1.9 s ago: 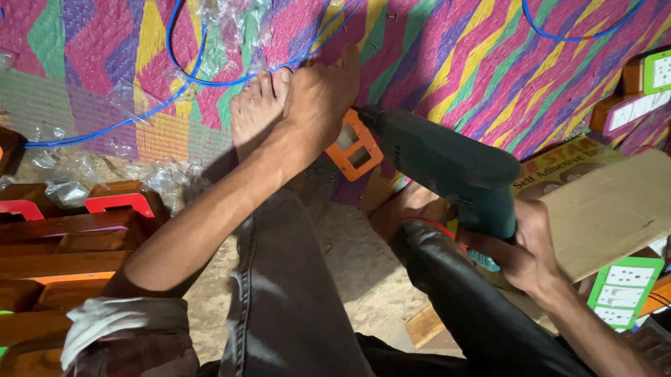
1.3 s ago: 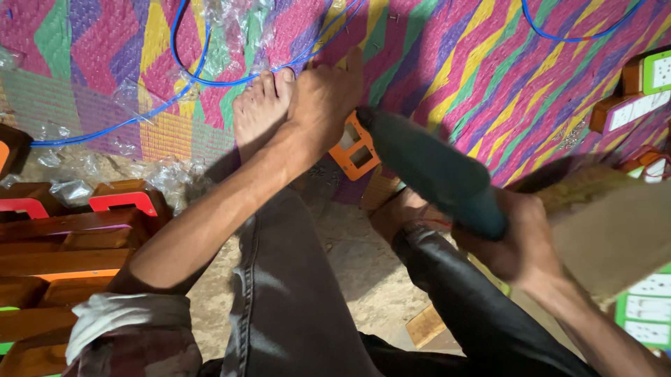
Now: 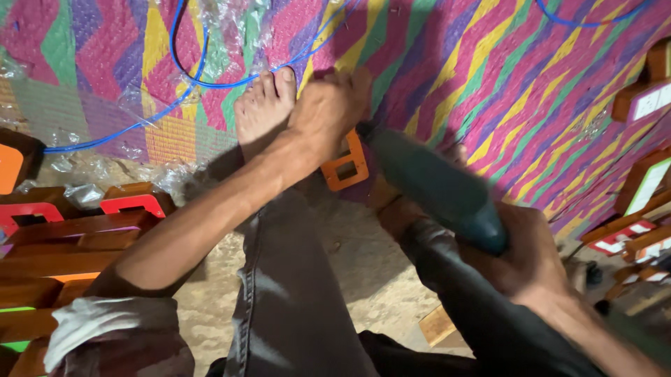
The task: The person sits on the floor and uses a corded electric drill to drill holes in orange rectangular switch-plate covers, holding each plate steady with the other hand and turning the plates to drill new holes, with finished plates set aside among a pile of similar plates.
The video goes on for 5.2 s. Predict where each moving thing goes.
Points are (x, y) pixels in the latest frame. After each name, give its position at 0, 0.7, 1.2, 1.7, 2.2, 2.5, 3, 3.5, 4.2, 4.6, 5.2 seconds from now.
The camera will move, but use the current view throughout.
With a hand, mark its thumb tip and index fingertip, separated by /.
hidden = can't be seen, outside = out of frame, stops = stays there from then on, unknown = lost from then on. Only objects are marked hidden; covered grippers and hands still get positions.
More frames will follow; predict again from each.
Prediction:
teal corded electric drill: (440, 188) (499, 161) (467, 185) (437, 181) (438, 176) (429, 179) (393, 206) (393, 212) (392, 212) (394, 214) (422, 203)
orange three-hole cover plate: (341, 152) (355, 123) (366, 112) (370, 112) (374, 111) (375, 112) (376, 114) (378, 117) stops
open wooden switch box: hidden (360, 115) (369, 107) (372, 107) (376, 105) (376, 106) (377, 107) (380, 110) stops
left hand: (338, 116)/(353, 88) (325, 91)/(316, 50) (319, 108)/(308, 64) (311, 114)/(318, 64) (324, 108)/(326, 63) (337, 105)/(326, 61) (338, 78)/(324, 49) (332, 89)/(338, 38) (345, 95)/(352, 93) (344, 83)/(352, 87) (328, 129)/(342, 92)
right hand: (462, 247)/(468, 227) (501, 238)/(496, 218) (487, 252)/(483, 242) (461, 249)/(460, 231) (467, 247)/(464, 227) (460, 247)/(457, 223) (423, 267)/(430, 231) (427, 274)/(424, 217) (427, 271)/(427, 215) (424, 275)/(423, 218) (464, 270)/(460, 237)

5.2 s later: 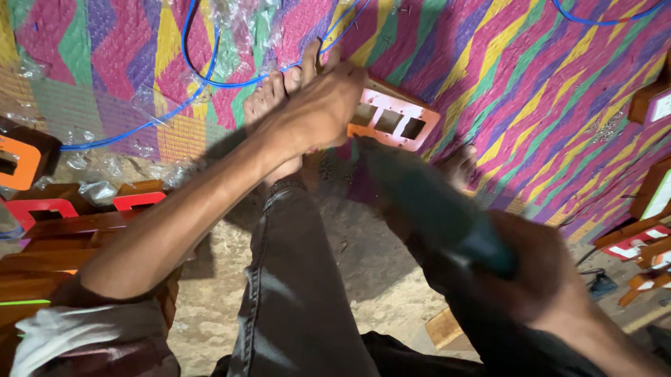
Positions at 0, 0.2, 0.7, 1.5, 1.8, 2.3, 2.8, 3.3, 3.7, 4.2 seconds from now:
teal corded electric drill: (430, 204) (517, 174) (530, 136) (531, 138) (530, 181) (516, 191) (513, 188) (511, 184) (496, 191) (520, 198)
orange three-hole cover plate: (389, 120) (389, 124) (400, 136) (374, 127) (379, 128) (381, 127) (381, 126) (382, 129) (383, 130) (377, 136)
open wooden switch box: (391, 111) (387, 103) (393, 68) stops
left hand: (336, 129)/(351, 92) (333, 131)/(350, 92) (373, 177)/(372, 121) (356, 139)/(387, 106) (364, 138)/(391, 111) (368, 137)/(397, 111) (374, 134)/(398, 111) (375, 126)/(401, 106) (371, 135)/(404, 107) (364, 159)/(394, 111)
right hand: (472, 273)/(468, 240) (543, 264)/(533, 236) (534, 202)/(539, 181) (539, 212)/(535, 186) (552, 263)/(543, 232) (523, 264)/(526, 244) (524, 262)/(526, 240) (523, 260)/(522, 235) (518, 268)/(517, 248) (551, 280)/(533, 244)

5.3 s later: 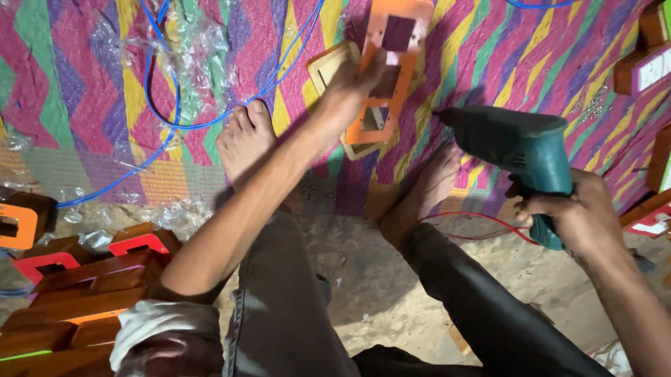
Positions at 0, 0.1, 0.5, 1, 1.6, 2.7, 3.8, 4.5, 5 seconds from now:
teal corded electric drill: (514, 145) (510, 147) (510, 145) (503, 147) (497, 147) (487, 150) stops
orange three-hole cover plate: (386, 75) (388, 82) (382, 85) (378, 89) (387, 91) (387, 59) (375, 67) (384, 78) (341, 141)
left hand: (383, 57)/(370, 61) (374, 57)/(354, 57) (319, 40)/(404, 70) (360, 77)/(376, 72) (382, 84)/(379, 103) (385, 74)/(393, 56) (356, 85)/(353, 93) (355, 101)/(351, 95) (310, 138)/(324, 119)
right hand: (531, 206)/(519, 188) (526, 206)/(516, 192) (517, 205)/(507, 190) (509, 206)/(506, 193) (504, 205)/(499, 190) (493, 207)/(496, 191) stops

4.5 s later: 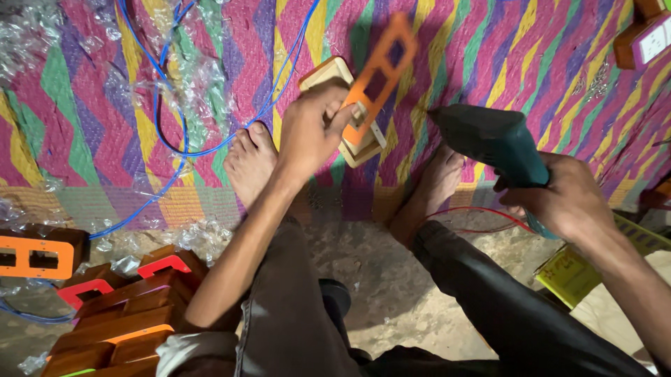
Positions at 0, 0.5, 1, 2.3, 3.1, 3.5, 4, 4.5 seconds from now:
teal corded electric drill: (493, 140) (488, 140) (486, 142) (487, 142) (461, 145) (454, 144) (419, 140) (400, 137)
orange three-hole cover plate: (377, 84) (344, 149) (314, 132) (324, 122) (318, 126) (337, 113) outside hidden
open wooden switch box: (343, 112) (343, 112) (339, 110) (346, 136) (338, 119) (342, 102) outside hidden
left hand: (352, 110)/(348, 104) (314, 149)/(325, 130) (281, 135)/(285, 123) (319, 157)/(310, 105) (316, 151)/(296, 98) (337, 134)/(321, 79) (492, 18)/outside unknown
right hand: (504, 199)/(508, 182) (502, 202)/(507, 185) (503, 203)/(507, 184) (503, 203)/(505, 188) (471, 201)/(481, 175) (466, 197)/(472, 173) (421, 186)/(428, 173) (409, 180)/(417, 154)

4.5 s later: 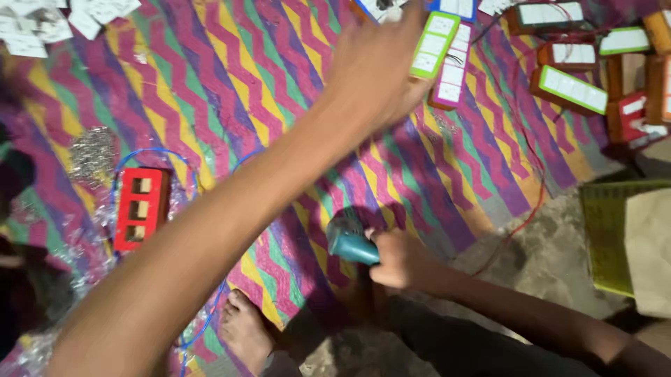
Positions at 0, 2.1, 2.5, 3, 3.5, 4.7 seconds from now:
teal corded electric drill: (350, 239) (404, 197) (404, 203) (415, 199) (429, 211) (424, 214)
wooden switch box with orange plate: hidden outside (147, 296) (290, 255) (290, 253) (294, 258)
right hand: (377, 267)/(374, 242) (436, 228)/(434, 220) (439, 238)/(436, 230) (451, 239)/(446, 232) (476, 263)/(453, 240) (466, 265)/(448, 243)

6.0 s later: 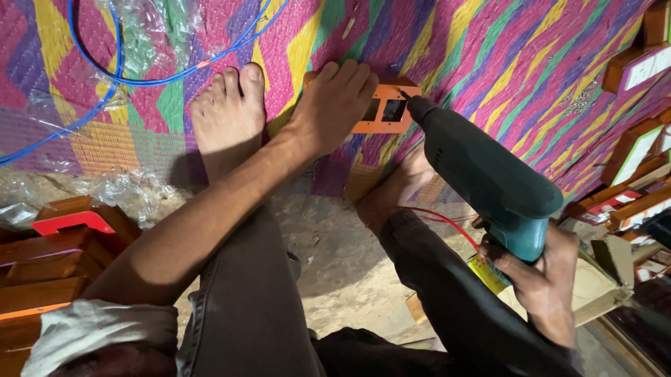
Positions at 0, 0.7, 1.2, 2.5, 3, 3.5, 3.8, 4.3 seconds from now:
teal corded electric drill: (493, 180) (496, 178) (498, 154) (568, 113) (531, 108) (521, 113) (522, 111) (578, 140)
wooden switch box with orange plate: (364, 105) (365, 105) (369, 104) (371, 104) (344, 103) (342, 110) (343, 107) (353, 96)
left hand: (347, 112)/(365, 75) (347, 111)/(366, 73) (348, 127)/(365, 75) (352, 127)/(366, 74) (365, 112)/(330, 29) (337, 93)/(360, 49) (332, 98)/(323, 55) (344, 122)/(302, 87)
right hand: (495, 253)/(491, 226) (496, 251)/(492, 225) (525, 230)/(532, 217) (560, 197)/(545, 159) (537, 179)/(521, 155) (529, 180)/(513, 161) (530, 180)/(515, 160) (570, 221)/(553, 177)

